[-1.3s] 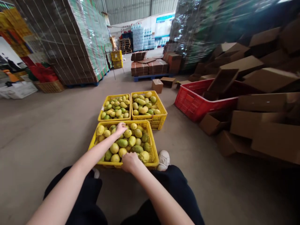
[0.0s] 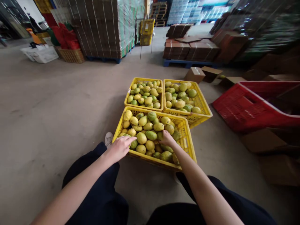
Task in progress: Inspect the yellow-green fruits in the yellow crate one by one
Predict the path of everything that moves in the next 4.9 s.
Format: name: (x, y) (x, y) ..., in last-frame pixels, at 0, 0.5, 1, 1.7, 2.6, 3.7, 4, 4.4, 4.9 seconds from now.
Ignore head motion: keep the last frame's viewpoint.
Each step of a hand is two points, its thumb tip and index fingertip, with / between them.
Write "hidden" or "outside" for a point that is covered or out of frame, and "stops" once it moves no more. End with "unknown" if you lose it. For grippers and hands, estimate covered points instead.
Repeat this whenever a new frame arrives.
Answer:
large yellow-green fruit: hidden hidden (207, 128) (205, 132) (196, 131) (181, 126) (178, 132) (173, 133) (172, 133)
smooth yellow fruit: hidden hidden hidden hidden hidden (147, 119) (143, 118) (146, 121) (153, 130)
left hand: (130, 148)/(137, 142) (128, 143)/(138, 138) (134, 145)/(140, 145) (160, 134)/(160, 126) unknown
right hand: (159, 139)/(159, 134) (170, 143)/(175, 135) (229, 128)/(209, 121) (220, 121)/(207, 120) (208, 121)/(200, 120) (190, 116)/(184, 117) (183, 123)/(179, 122) (177, 123)/(173, 122) (182, 123)/(172, 120)

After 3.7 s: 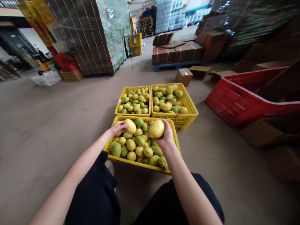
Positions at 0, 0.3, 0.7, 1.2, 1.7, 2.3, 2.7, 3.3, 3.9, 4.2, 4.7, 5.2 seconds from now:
large yellow-green fruit: (157, 129) (150, 135) (145, 136) (143, 137) (144, 138) (143, 138) (143, 140) (141, 140) (141, 141) (140, 138) (142, 135) (143, 135)
smooth yellow fruit: (130, 126) (121, 126) (122, 129) (124, 136) (127, 136) (126, 136) (126, 138) (125, 139) (124, 139) (127, 135) (129, 131) (129, 131)
left hand: (130, 126)/(130, 124) (114, 118)/(129, 118) (118, 119)/(124, 117) (123, 122)/(128, 126) (125, 123)/(131, 127) (125, 123)/(130, 127) (126, 124)/(132, 128) (126, 125)/(130, 130) (124, 126)/(130, 130) (126, 124)/(130, 126) (124, 125)/(129, 125) (124, 126)/(129, 125)
right hand: (163, 119)/(158, 120) (153, 126)/(150, 126) (148, 127)/(144, 127) (148, 127)/(143, 125) (149, 129)/(144, 126) (145, 128)/(142, 127) (143, 130)/(140, 128) (143, 132)/(139, 129) (142, 134)/(140, 130) (141, 129)/(139, 128) (145, 128)/(142, 128) (147, 130)/(143, 129)

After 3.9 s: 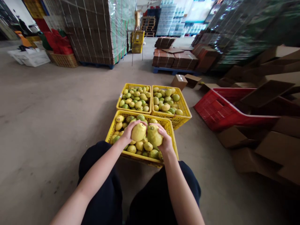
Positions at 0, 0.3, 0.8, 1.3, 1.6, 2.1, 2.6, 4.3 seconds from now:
large yellow-green fruit: (155, 135) (152, 133) (150, 130) (150, 131) (150, 130) (156, 123) (154, 123) (155, 132)
smooth yellow fruit: (138, 132) (138, 129) (137, 126) (136, 126) (137, 124) (135, 116) (137, 118) (138, 130)
left hand: (140, 120)/(144, 124) (137, 118)/(141, 120) (132, 120)/(137, 120) (132, 120)/(137, 120) (132, 118)/(139, 120) (143, 121)/(135, 111) (144, 123)/(138, 112) (135, 117)/(140, 116)
right hand: (157, 129)/(153, 125) (154, 125)/(150, 123) (153, 124)/(152, 123) (154, 126)/(150, 124) (153, 125)/(149, 125) (150, 126)/(161, 117) (148, 127)/(160, 119) (157, 132)/(157, 126)

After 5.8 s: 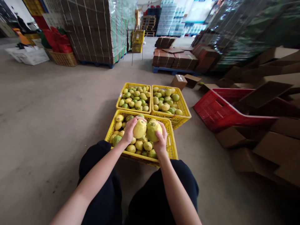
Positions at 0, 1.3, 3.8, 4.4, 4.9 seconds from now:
large yellow-green fruit: (154, 131) (160, 128) hidden hidden hidden
pointed greenish fruit: hidden hidden (133, 122) (133, 122) (144, 127)
left hand: (136, 118)/(145, 123) (136, 117)/(139, 116) (132, 134)/(131, 131) (131, 134)/(132, 134) unknown
right hand: (156, 130)/(154, 123) (166, 126)/(160, 119) (173, 117)/(172, 117) (170, 122)/(169, 120) (186, 127)/(186, 124)

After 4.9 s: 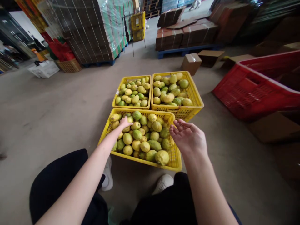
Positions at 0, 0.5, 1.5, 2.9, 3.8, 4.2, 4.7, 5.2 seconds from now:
pointed greenish fruit: (135, 126) (149, 134) (149, 126) hidden (130, 130) stops
ridged deep yellow fruit: (115, 117) (115, 117) (118, 118) (123, 126) (119, 128) (118, 128) (118, 127) (121, 128)
right hand: (179, 123)/(180, 120) (148, 122)/(150, 124) (148, 116)/(150, 117) unknown

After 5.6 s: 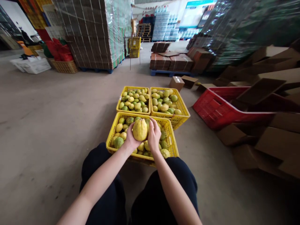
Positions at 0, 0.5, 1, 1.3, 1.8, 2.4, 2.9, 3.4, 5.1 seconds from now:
pointed greenish fruit: (148, 126) (143, 124) (137, 123) (134, 122) (135, 124) stops
ridged deep yellow fruit: (140, 129) (137, 129) (141, 129) (163, 122) (148, 127) stops
left hand: (136, 123)/(140, 122) (133, 121)/(138, 121) (136, 121)/(141, 122) (129, 114)/(136, 114) (130, 114)/(136, 115) (129, 113)/(133, 112) stops
right hand: (151, 121)/(148, 118) (132, 134)/(139, 122) (135, 133)/(142, 122) (166, 120)/(161, 115) (152, 121)/(148, 120) (149, 122)/(147, 120) stops

